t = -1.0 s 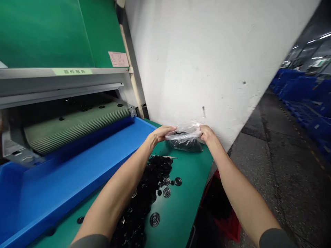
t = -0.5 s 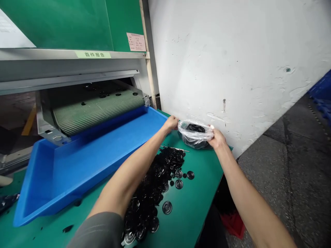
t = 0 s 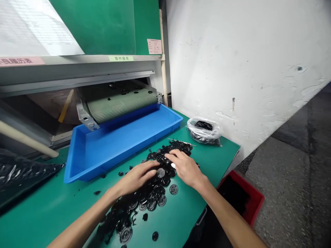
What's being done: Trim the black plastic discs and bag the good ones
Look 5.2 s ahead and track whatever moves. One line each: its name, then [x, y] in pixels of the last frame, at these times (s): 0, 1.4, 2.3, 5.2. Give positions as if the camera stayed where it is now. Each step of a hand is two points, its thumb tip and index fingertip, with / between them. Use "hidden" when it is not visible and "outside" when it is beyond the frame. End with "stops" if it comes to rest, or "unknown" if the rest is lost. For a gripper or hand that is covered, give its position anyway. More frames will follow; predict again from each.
handful of black plastic discs: hidden [141, 243] outside [163, 196]
left hand: [156, 170]/[160, 163] [140, 242]/outside [129, 242]/[135, 247] [168, 182]/[169, 191]
right hand: [178, 165]/[164, 160] outside/[138, 244] [168, 206]/[160, 201] [202, 169]/[197, 169]

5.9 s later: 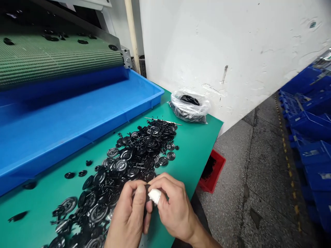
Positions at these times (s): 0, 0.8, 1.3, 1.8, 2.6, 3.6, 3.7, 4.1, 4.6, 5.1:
handful of black plastic discs: [146, 205] [139, 205] [140, 242] outside outside [129, 235] [129, 241] outside [114, 247] outside
black plastic disc: hidden [170, 160] [150, 223] hidden hidden hidden hidden hidden hidden hidden
black plastic disc: hidden [159, 181] [159, 181] [159, 181] [140, 231] hidden hidden hidden hidden hidden
black plastic disc: hidden hidden hidden hidden hidden [149, 200] [142, 218] [142, 228] hidden hidden
black plastic disc: hidden hidden hidden hidden hidden hidden hidden hidden [156, 174] [141, 211]
left hand: [149, 184]/[150, 195] [152, 184]/[152, 183] [150, 216]/outside [135, 217]/[142, 215] [140, 214]/[141, 235] [142, 199]/[142, 220] [142, 202]/[143, 221] [142, 213]/[142, 233] [127, 211]/[133, 211] [135, 206]/[139, 231]
right hand: [157, 191]/[148, 196] [175, 163]/[167, 153] [161, 221]/[146, 223] [166, 185]/[162, 175] [146, 223]/[134, 235] [158, 194]/[144, 192] [151, 212]/[134, 212] [148, 211]/[138, 219] [163, 180]/[151, 168] [154, 210]/[142, 221]

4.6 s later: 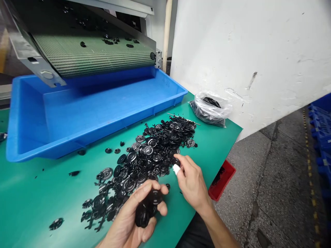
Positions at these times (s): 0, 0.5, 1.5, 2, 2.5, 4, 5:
handful of black plastic discs: [147, 209] [152, 216] outside outside outside outside outside
black plastic disc: [176, 163] [166, 189] outside hidden hidden hidden hidden
black plastic disc: hidden hidden [122, 218] [122, 218] outside hidden hidden
left hand: [157, 184]/[159, 187] [162, 183]/[163, 203] outside outside outside outside outside
right hand: [181, 169]/[172, 157] [175, 192]/[167, 196] outside [139, 219]/[128, 217] outside [125, 226]/[107, 224] [101, 208]/[100, 208]

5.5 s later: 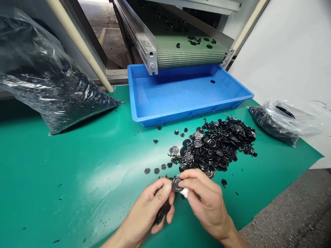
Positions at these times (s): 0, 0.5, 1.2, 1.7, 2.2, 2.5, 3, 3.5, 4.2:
handful of black plastic discs: [163, 210] [164, 207] [156, 205] [154, 198] [165, 210] [173, 218] [163, 206] [173, 213] [171, 211]
black plastic disc: [177, 184] [179, 196] hidden hidden hidden hidden hidden hidden hidden
black plastic disc: hidden hidden hidden [179, 149] [183, 204] [179, 208] hidden hidden hidden
black plastic disc: hidden hidden hidden hidden hidden hidden [193, 156] [186, 204] hidden
left hand: [172, 180]/[172, 197] [174, 203]/[177, 211] [166, 182]/[169, 185] [162, 176]/[164, 181] [182, 200]/[176, 218] [183, 195]/[177, 218] [172, 181]/[178, 187] [187, 191]/[182, 207] [180, 184]/[181, 184]
right hand: [191, 188]/[176, 187] [183, 199]/[172, 196] [185, 174]/[176, 179] [188, 153]/[173, 148] [193, 209]/[180, 206] [188, 202]/[178, 204] [204, 164]/[193, 162] [193, 205]/[184, 204] [204, 171]/[196, 167]

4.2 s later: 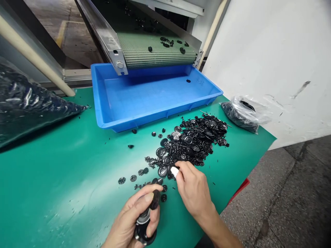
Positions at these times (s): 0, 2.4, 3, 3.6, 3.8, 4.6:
handful of black plastic discs: hidden hidden hidden [200, 169] [196, 176] [168, 203]
left hand: [155, 189]/[158, 188] [268, 107]/[270, 103] [197, 136]/[196, 138] [204, 168]/[204, 170] [196, 176]/[193, 169] [165, 199]/[166, 210]
right hand: [182, 170]/[175, 167] [179, 177]/[178, 176] [219, 138]/[209, 133] [207, 168]/[198, 164] [206, 179]/[196, 181] [178, 207]/[165, 201]

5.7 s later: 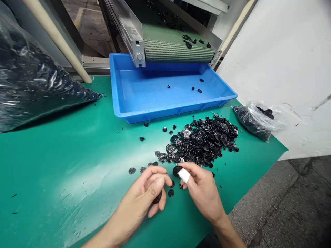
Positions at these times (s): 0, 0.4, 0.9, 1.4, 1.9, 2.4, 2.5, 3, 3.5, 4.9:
handful of black plastic discs: [157, 197] [154, 190] [151, 181] [148, 173] [152, 180] [151, 196] [154, 197] hidden hidden hidden
black plastic disc: [177, 172] [173, 186] [176, 190] hidden hidden hidden hidden hidden hidden hidden
black plastic disc: hidden hidden hidden hidden hidden [178, 155] [179, 154] [177, 170] [172, 187] [175, 191]
left hand: [165, 175]/[168, 178] [175, 183]/[175, 193] [174, 183]/[174, 193] [148, 162]/[153, 168] [154, 167]/[158, 170] [165, 170]/[168, 177] [168, 173]/[169, 177] [176, 169]/[174, 181] [173, 171]/[173, 183] [174, 184]/[167, 201]
right hand: [185, 174]/[175, 168] [182, 185]/[168, 180] [180, 183]/[172, 185] outside [184, 159]/[176, 156] [186, 159]/[178, 156] [187, 157]/[178, 156] [181, 164]/[174, 161] [178, 183]/[167, 187] [177, 185]/[172, 192]

